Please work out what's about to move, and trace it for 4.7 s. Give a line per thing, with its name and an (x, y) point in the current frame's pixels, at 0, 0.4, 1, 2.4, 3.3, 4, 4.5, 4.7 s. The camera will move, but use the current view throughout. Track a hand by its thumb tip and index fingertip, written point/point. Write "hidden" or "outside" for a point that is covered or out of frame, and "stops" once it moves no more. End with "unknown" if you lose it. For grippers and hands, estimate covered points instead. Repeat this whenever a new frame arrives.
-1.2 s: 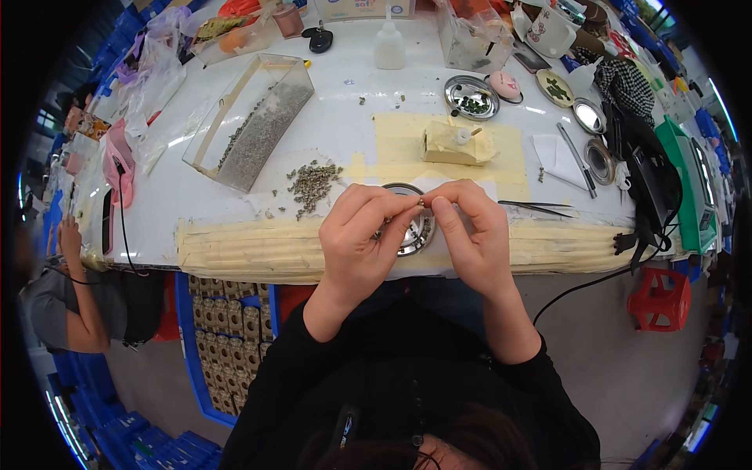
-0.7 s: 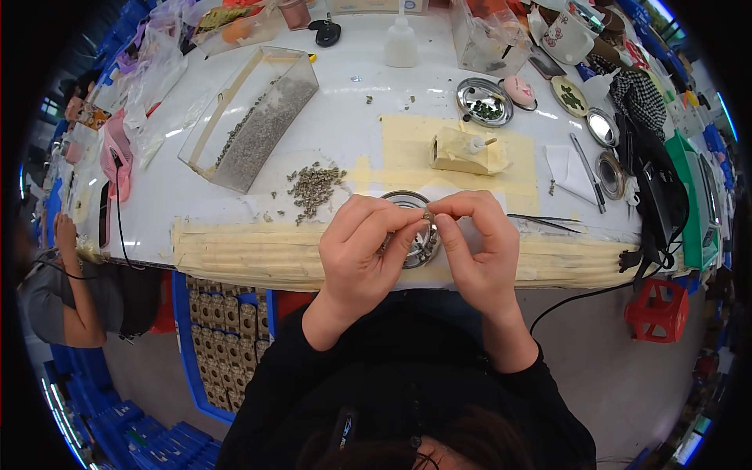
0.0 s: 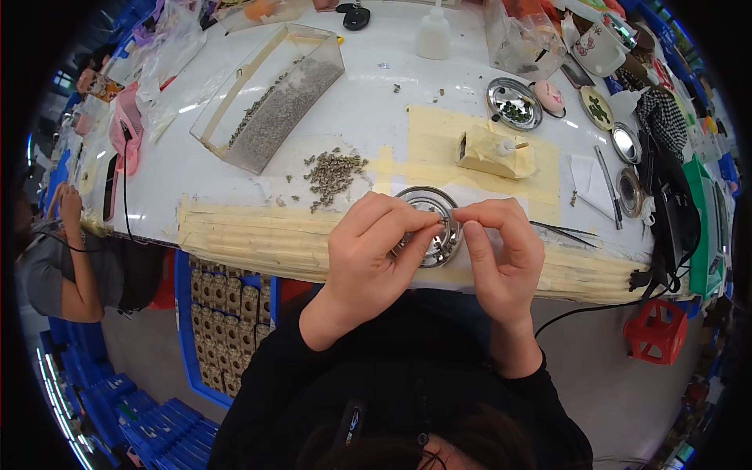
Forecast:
left hand: (431, 228)/(431, 218) (391, 242)/(387, 210) (360, 194)/(357, 176) (408, 202)/(423, 180) (431, 218)/(440, 197) stops
right hand: (461, 225)/(460, 218) (467, 224)/(464, 219) (481, 225)/(478, 223) (470, 233)/(483, 226) (452, 215)/(456, 200) stops

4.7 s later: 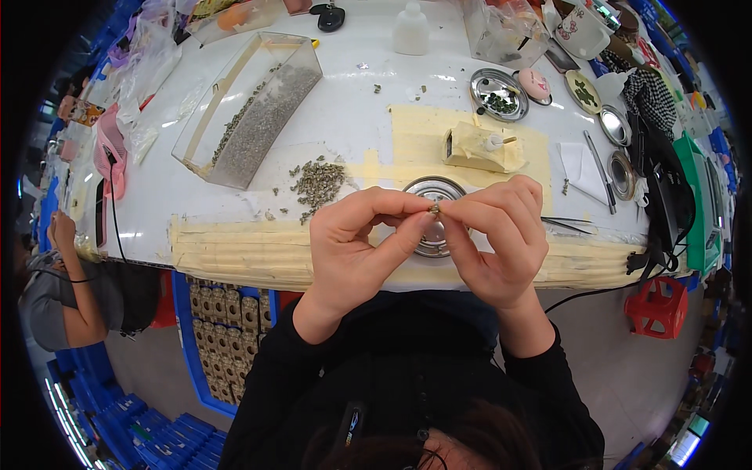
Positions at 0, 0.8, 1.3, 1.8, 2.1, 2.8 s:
left hand: (423, 222)/(426, 202) (419, 212)/(418, 199) (416, 210)/(414, 192) (418, 225)/(417, 198) (417, 221)/(418, 199) (434, 229)/(434, 212)
right hand: (441, 218)/(445, 206) (506, 167)/(514, 153) (440, 221)/(438, 197) (435, 231)/(433, 204) (432, 228)/(428, 200) (446, 223)/(449, 211)

